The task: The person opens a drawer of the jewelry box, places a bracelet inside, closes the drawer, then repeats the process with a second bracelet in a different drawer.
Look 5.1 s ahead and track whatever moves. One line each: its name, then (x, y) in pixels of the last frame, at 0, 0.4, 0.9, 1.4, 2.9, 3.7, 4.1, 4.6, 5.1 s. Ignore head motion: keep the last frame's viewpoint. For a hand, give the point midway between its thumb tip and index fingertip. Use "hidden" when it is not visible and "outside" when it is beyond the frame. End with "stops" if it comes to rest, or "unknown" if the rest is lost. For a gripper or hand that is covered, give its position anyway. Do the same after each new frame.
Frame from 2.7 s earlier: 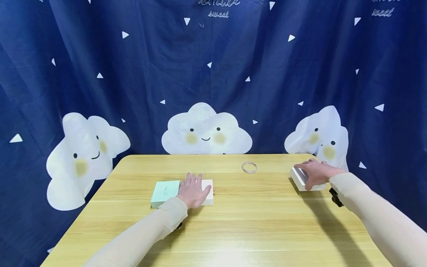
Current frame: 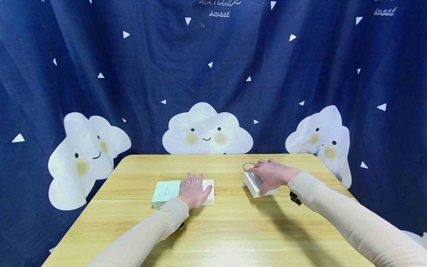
pale pink jewelry box with sliding drawer: (260, 184) (256, 184) (250, 186) (246, 187) (243, 189) stops
left hand: (205, 181) (205, 181) (205, 180) (206, 180) (205, 180) (220, 177) (234, 178) (242, 178) (244, 178)
right hand: (252, 185) (246, 185) (240, 188) (237, 187) (234, 190) (242, 188) (248, 188) (252, 190) (254, 191)

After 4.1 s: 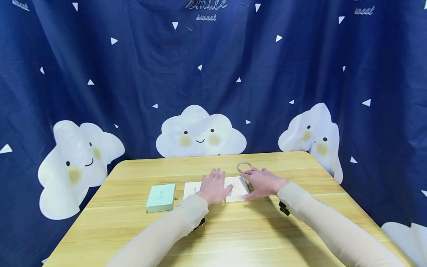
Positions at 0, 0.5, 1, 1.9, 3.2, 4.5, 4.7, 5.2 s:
left hand: (227, 178) (235, 178) stops
right hand: (241, 188) (245, 190) (247, 190) (250, 190) stops

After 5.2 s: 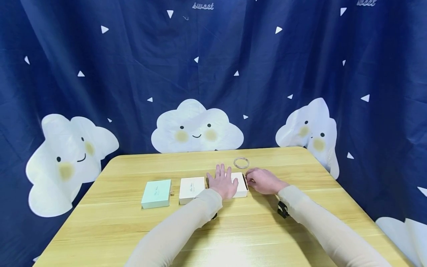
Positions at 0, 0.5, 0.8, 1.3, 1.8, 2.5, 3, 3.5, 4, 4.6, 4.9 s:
right hand: (248, 185) (249, 185) (251, 185) (255, 184) (258, 184) (264, 184) (261, 181) (253, 169) (246, 166) (240, 163) (238, 163)

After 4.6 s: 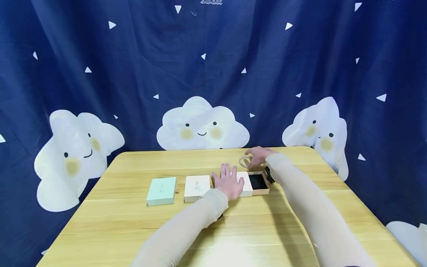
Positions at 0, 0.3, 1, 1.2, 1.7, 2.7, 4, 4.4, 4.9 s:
translucent bangle bracelet: (246, 162) (246, 162) (246, 163) (246, 162) (246, 163) (248, 164) (257, 172) (259, 176) (259, 179)
right hand: (246, 162) (244, 163) (243, 164) (243, 164) (243, 165) (247, 163) (254, 173) (258, 178) (258, 180)

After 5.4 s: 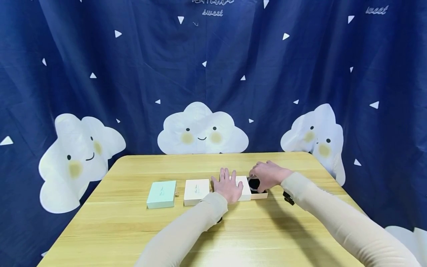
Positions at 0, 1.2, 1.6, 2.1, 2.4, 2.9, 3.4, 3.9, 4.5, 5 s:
right hand: (254, 186) (257, 186) (261, 187) (261, 186) (261, 186) (258, 186) (254, 186) (251, 186) (245, 187) (245, 184)

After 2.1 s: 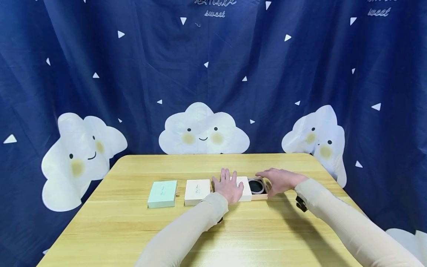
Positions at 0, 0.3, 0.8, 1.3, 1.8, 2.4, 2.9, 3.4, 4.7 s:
pale pink jewelry box with sliding drawer: (242, 189) (242, 189) (241, 189) (241, 189) (240, 189) (239, 189) (238, 189) (238, 189) (232, 192)
right hand: (262, 187) (261, 187) (259, 187) (255, 187) (252, 187) (246, 187) (246, 184) (246, 186) (239, 190)

